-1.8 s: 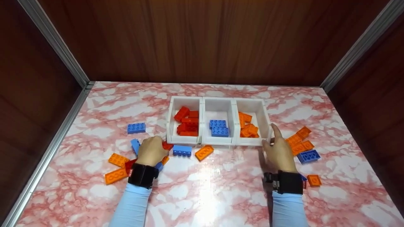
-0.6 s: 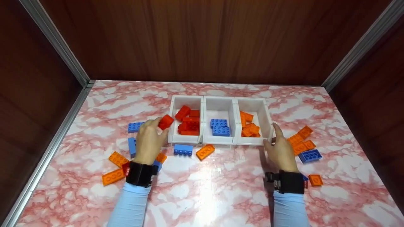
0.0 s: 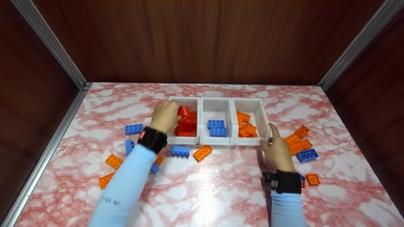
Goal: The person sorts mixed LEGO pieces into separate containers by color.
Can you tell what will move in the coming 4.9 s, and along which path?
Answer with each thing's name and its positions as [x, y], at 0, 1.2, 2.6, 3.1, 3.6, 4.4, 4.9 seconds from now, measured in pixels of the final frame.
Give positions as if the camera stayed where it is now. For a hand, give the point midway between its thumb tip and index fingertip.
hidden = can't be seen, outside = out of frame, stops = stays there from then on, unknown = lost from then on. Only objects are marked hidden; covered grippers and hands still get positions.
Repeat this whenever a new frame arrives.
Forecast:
long red brick: hidden hidden [130, 169] [131, 171] [131, 153] [186, 125] [189, 125]
left hand: [184, 112] [188, 103] [133, 161] [137, 170] [139, 151] [189, 123] [192, 123]

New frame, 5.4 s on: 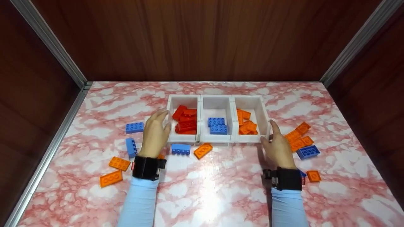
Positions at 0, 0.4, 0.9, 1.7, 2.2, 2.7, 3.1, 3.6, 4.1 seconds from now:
orange rectangular brick: [292, 136] [292, 136] [288, 137] [281, 143] [280, 140] [253, 114] [247, 113] [251, 113] [251, 113]
small square orange brick: hidden hidden [279, 139] [270, 149] [265, 148] stops
right hand: [270, 126] [269, 125] [290, 133] [282, 140] [282, 135] [254, 112] [247, 111] [264, 109] [274, 141]

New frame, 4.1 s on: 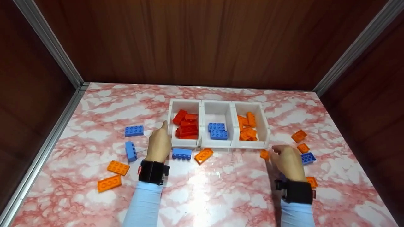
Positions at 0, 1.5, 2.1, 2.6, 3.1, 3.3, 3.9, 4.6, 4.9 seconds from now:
small square orange brick: [264, 154] [261, 148] [250, 123] hidden hidden hidden hidden hidden hidden
orange rectangular brick: [291, 153] [291, 153] [291, 153] [291, 153] [285, 158] [284, 157] [286, 151] [283, 139] [271, 130]
right hand: [274, 147] [262, 148] [251, 121] [270, 123] [284, 150] [284, 153] [285, 147] [284, 135] [270, 126]

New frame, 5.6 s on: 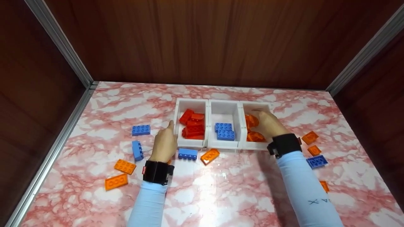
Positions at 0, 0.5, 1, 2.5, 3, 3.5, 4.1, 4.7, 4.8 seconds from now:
orange rectangular brick: [210, 156] [210, 156] [210, 156] [254, 139] [257, 134] stops
right hand: [250, 118] [248, 124] [219, 151] [254, 138] [261, 134] [254, 135] [293, 134] [317, 152] [316, 152]

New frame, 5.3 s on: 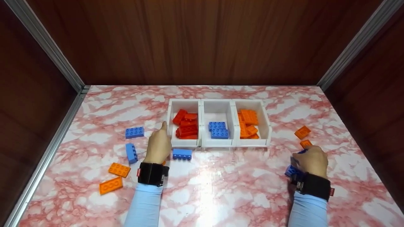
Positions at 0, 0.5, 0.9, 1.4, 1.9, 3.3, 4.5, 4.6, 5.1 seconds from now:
blue rectangular brick: [300, 154] [290, 153] [288, 145] [234, 120] [211, 117] stops
blue rectangular brick: [292, 172] [292, 172] [292, 172] [292, 172] [292, 172] [292, 172] [296, 172] [294, 169] [262, 131]
right hand: [302, 148] [292, 146] [287, 139] [235, 115] [214, 112] [269, 131] [298, 168] [297, 165] [266, 128]

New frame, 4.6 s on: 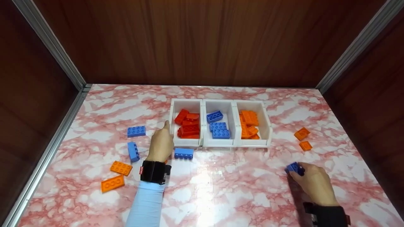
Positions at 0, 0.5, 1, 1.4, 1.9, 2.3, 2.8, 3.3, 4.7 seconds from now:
blue rectangular brick: [295, 169] [264, 131] [222, 111] [217, 113] [219, 113] stops
blue rectangular brick: [184, 153] [184, 153] [184, 153] [184, 153] [184, 153] [184, 153] [184, 153] [184, 153] [196, 155]
left hand: [174, 125] [173, 125] [173, 125] [174, 125] [174, 125] [174, 125] [174, 125] [175, 128] [201, 154]
right hand: [296, 165] [267, 128] [225, 110] [223, 112] [226, 112] [259, 119] [272, 127] stops

